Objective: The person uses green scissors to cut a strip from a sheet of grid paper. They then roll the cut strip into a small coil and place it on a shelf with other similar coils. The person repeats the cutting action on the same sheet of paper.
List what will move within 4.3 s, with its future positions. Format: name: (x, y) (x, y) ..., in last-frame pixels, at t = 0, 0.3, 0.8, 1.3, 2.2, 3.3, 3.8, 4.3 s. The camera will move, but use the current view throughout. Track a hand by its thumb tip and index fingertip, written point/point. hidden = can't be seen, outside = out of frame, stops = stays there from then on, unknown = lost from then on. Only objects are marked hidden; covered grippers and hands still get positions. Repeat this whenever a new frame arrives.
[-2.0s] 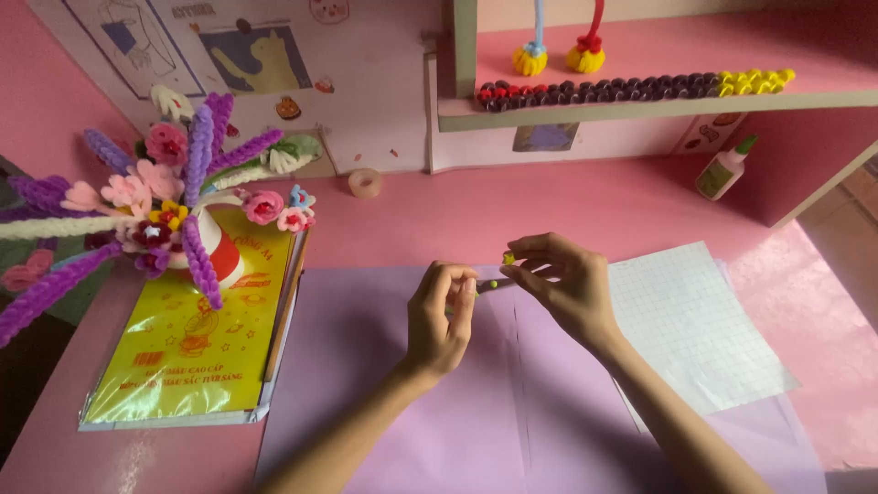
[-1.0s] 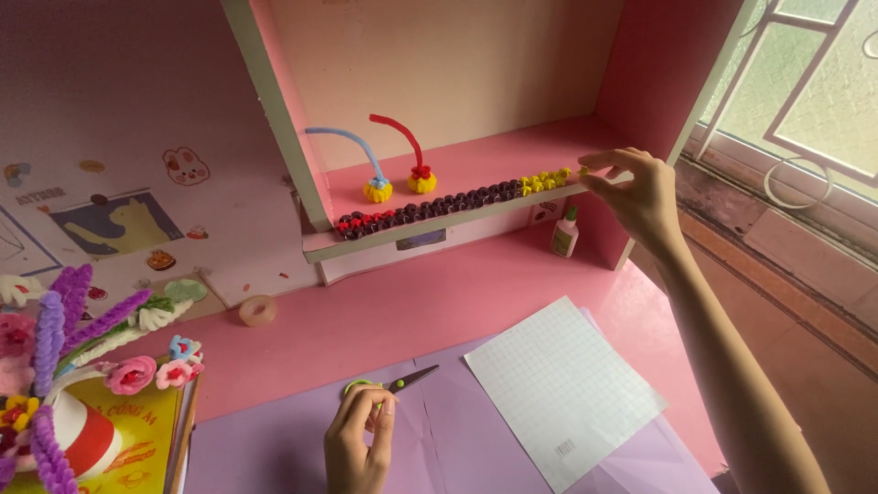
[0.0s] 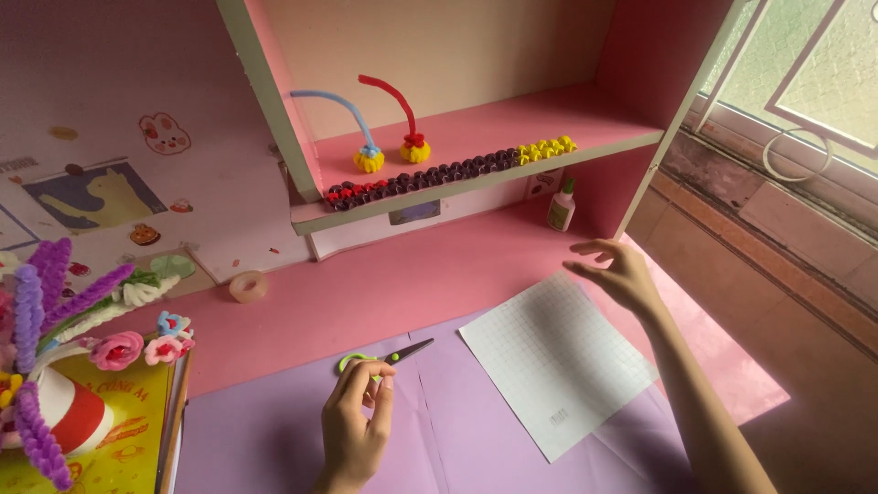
green-handled scissors: (388, 360) (388, 360) (388, 360) (386, 368) (354, 350) (384, 388) stops
sheet of grid paper: (557, 364) (557, 364) (563, 373) (538, 376) (485, 363) (480, 372) stops
left hand: (384, 384)/(392, 379) (386, 383)/(393, 381) (379, 383)/(387, 378) (352, 389)/(350, 374) (355, 382)/(347, 386) (368, 422)/(338, 429) stops
right hand: (566, 264)/(572, 249) (546, 307)/(559, 275) (572, 318)/(606, 304) (549, 302)/(545, 293) (493, 295)/(506, 302) (503, 305)/(503, 301) (500, 307)/(506, 309) (498, 307)/(504, 308)

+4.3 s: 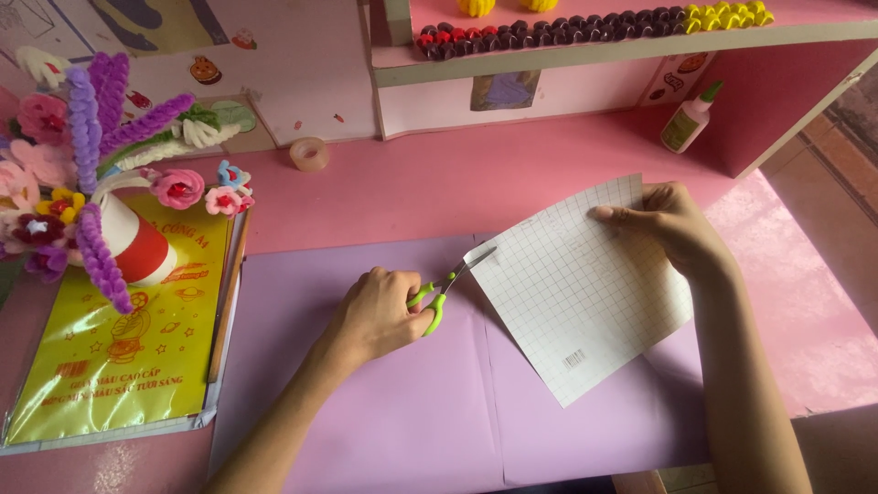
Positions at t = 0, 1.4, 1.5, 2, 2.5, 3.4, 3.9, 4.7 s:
sheet of grid paper: (582, 284) (585, 280) (585, 280) (573, 279) (557, 287) (563, 286) (563, 286) (539, 303)
left hand: (428, 312)/(398, 312) (425, 303)/(396, 310) (423, 303)/(396, 310) (423, 312)/(398, 309) (422, 300)/(396, 300) (422, 299)/(408, 304) (417, 297)/(403, 305) (417, 308)/(404, 310)
right hand: (596, 219)/(602, 221) (601, 214)/(612, 223) (600, 214)/(617, 228) (595, 214)/(606, 227) (582, 222)/(577, 224) (583, 217)/(586, 226) (579, 215)/(582, 224) (547, 229)/(552, 243)

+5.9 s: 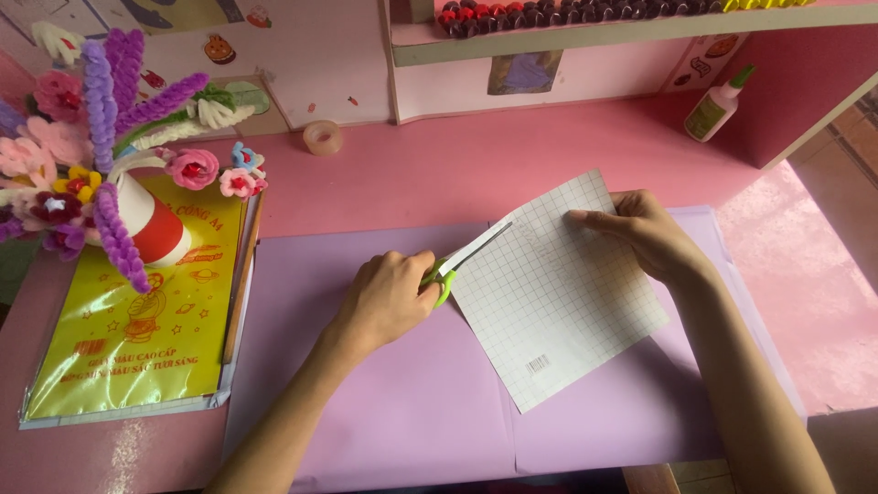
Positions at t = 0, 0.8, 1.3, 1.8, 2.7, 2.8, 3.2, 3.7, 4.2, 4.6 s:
sheet of grid paper: (557, 290) (537, 303) (543, 302) (545, 301) (527, 322) (528, 322) (532, 320) (532, 319) (525, 318) (514, 330)
left hand: (430, 283)/(415, 295) (434, 297)/(418, 301) (431, 288)/(415, 297) (430, 287)/(412, 299) (440, 298)/(424, 302) (440, 299)/(424, 302) (436, 292)/(422, 302) (432, 288)/(419, 301) (435, 297)/(416, 303) (438, 299)/(423, 301)
right hand: (571, 213)/(576, 231) (547, 222)/(550, 246) (554, 219)/(552, 239) (554, 217)/(553, 235) (538, 241)/(534, 256) (535, 241)/(531, 254) (534, 237)/(530, 252) (535, 235)/(533, 250) (543, 226)/(542, 239) (534, 240)/(534, 253)

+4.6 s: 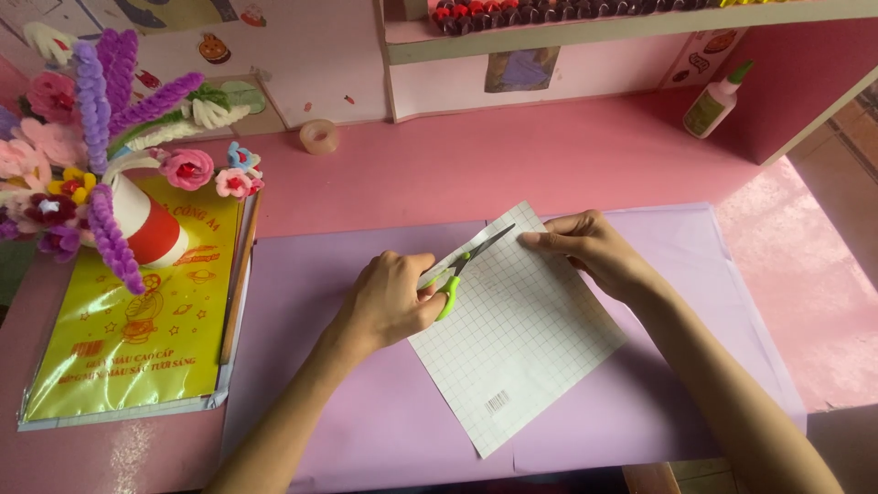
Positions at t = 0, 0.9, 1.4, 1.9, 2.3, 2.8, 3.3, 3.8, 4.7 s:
green-handled scissors: (461, 261) (464, 257) (464, 257) (464, 263) (466, 266) (465, 266) (464, 264) (468, 243) (472, 239)
sheet of grid paper: (512, 329) (512, 332) (512, 330) (506, 340) (502, 348) (502, 348) (504, 345) (612, 285) (658, 290)
left hand: (434, 298)/(419, 301) (434, 289)/(417, 300) (437, 282)/(416, 300) (438, 295)/(421, 305) (441, 294)/(428, 302) (443, 286)/(431, 299) (443, 280)/(429, 292) (440, 273)/(419, 285) (444, 274)/(436, 273)
right hand: (532, 238)/(531, 251) (531, 241)/(527, 252) (533, 241)/(527, 249) (526, 250)/(523, 256) (516, 256)/(514, 265) (520, 252)/(518, 261) (522, 252)/(521, 259) (664, 225)/(716, 231) (498, 250)/(497, 244)

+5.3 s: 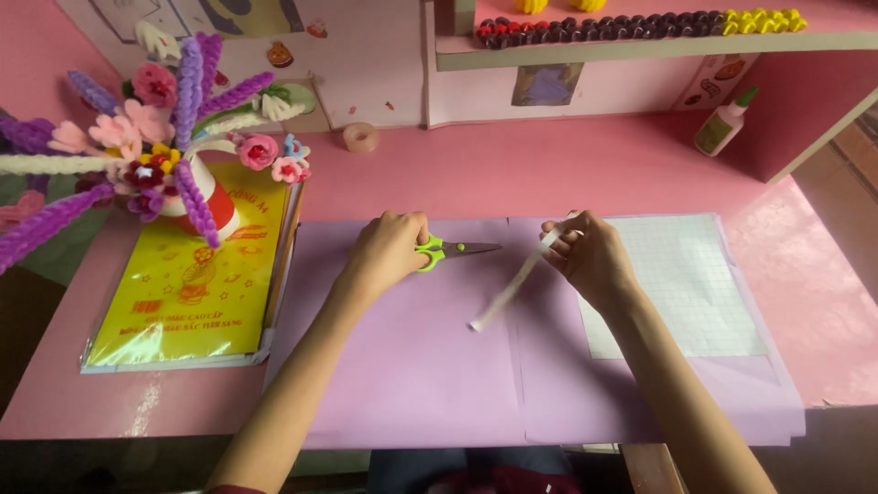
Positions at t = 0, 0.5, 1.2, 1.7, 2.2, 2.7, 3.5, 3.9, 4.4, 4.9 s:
green-handled scissors: (451, 248) (469, 234) stops
yellow and white paper strip: (519, 279) (533, 283) (566, 266) (493, 213) (488, 216) (512, 261) (519, 249) (522, 248) (524, 251) (505, 249)
left hand: (422, 260)/(418, 251) (400, 228)/(399, 216) (389, 232)/(389, 228) (462, 174)/(470, 210) (484, 212)/(485, 218) (488, 210)/(487, 205) (489, 204)/(487, 208) (490, 212)/(488, 206) (488, 223)/(492, 212) (492, 211)/(491, 207)
right hand: (566, 224)/(569, 226) (571, 230)/(576, 233) (529, 206)/(527, 209) (492, 210)/(493, 193) (495, 219)/(496, 217) (500, 208)/(490, 204) (489, 216)/(487, 219) (496, 211)/(489, 218) (507, 197)/(491, 227) (509, 193)/(490, 219)

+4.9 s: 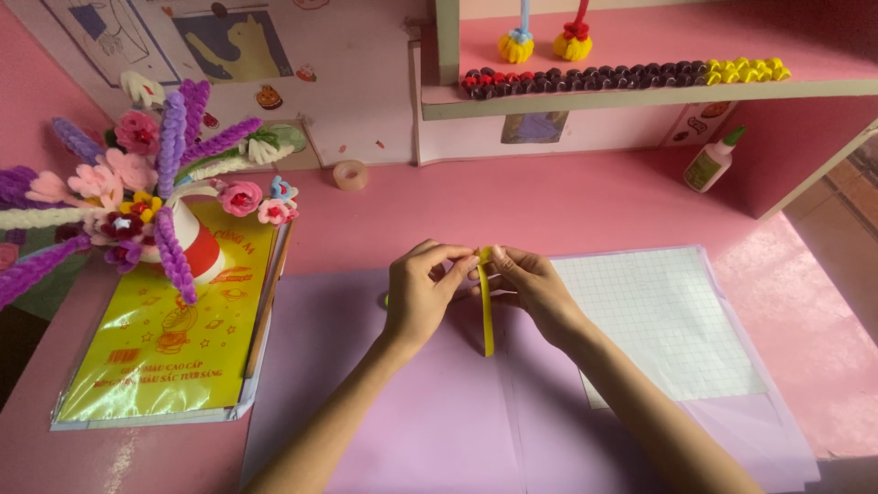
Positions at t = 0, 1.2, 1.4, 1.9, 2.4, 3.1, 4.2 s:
yellow and white paper strip: (487, 301) (459, 300) (454, 301) (474, 269) (481, 263) (478, 263) (470, 265)
right hand: (489, 244)/(472, 268) (479, 262)/(490, 257) (478, 265)/(484, 264) (476, 270)/(477, 277) (487, 265)/(493, 275) (482, 271)/(488, 274) (496, 262)/(489, 272)

